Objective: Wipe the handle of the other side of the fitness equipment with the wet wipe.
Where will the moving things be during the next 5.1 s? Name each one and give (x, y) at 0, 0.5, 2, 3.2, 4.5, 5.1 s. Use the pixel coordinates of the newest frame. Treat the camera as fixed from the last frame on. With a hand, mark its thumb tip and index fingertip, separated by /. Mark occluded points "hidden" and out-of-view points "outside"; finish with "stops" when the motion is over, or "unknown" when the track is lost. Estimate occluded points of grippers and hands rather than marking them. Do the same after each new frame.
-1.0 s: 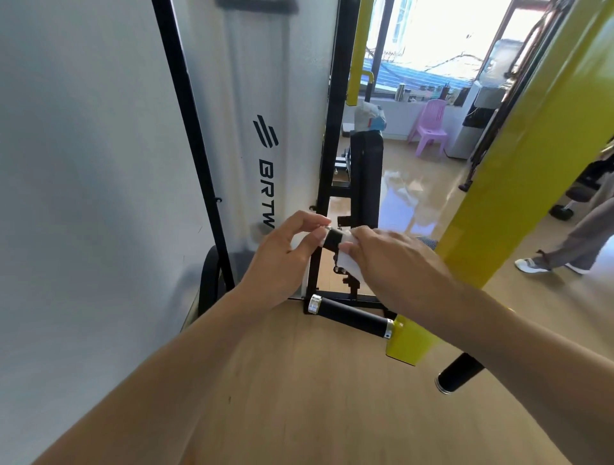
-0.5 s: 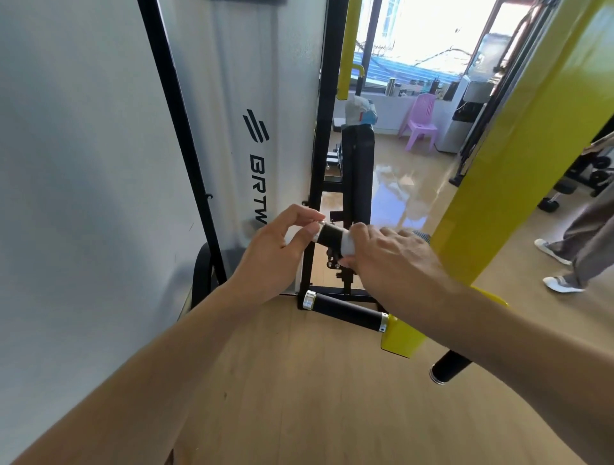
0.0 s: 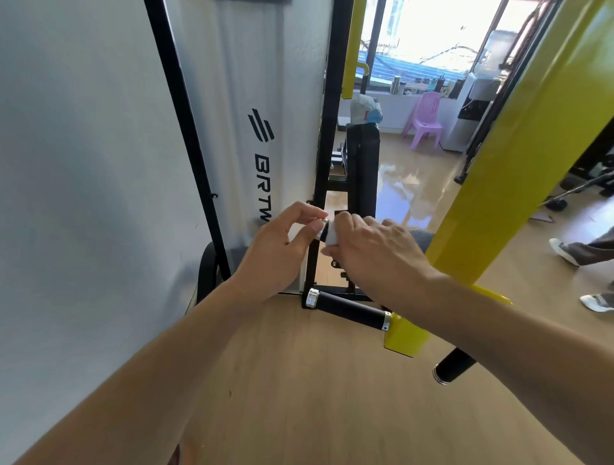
white wet wipe: (332, 233) (348, 239) (379, 267) (330, 291) (351, 305) (342, 303)
left hand: (319, 220)/(326, 216) (328, 222)/(335, 217) (326, 222)/(333, 209) (319, 294)/(323, 267) (319, 292)/(320, 281) (320, 289)/(319, 281)
right hand: (321, 240)/(341, 226) (338, 251)/(361, 238) (407, 272)/(389, 263) (332, 309)/(332, 275) (363, 304)/(366, 295) (354, 305)/(357, 293)

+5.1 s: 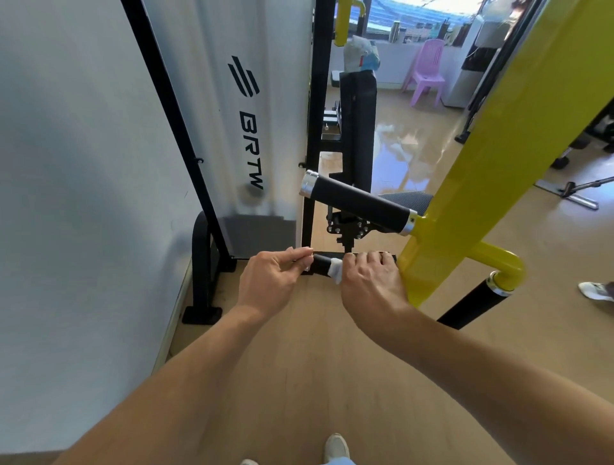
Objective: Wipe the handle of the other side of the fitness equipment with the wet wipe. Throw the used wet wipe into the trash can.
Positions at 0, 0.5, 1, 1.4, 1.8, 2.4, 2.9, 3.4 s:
white wet wipe: (336, 269) (336, 269) (307, 263) (356, 270) (295, 255) (196, 384) (113, 441) (134, 434)
left hand: (311, 256)/(311, 247) (310, 257)/(310, 249) (303, 253)/(308, 245) (315, 253)/(315, 244) (287, 258)/(295, 250) (168, 386)/(184, 392) (95, 453)/(103, 454) (100, 453)/(104, 446)
right hand: (349, 271)/(351, 259) (351, 274)/(355, 259) (316, 260)/(319, 254) (373, 272)/(382, 260) (304, 253)/(302, 245) (188, 371)/(193, 364) (115, 419)/(118, 433) (143, 426)/(146, 425)

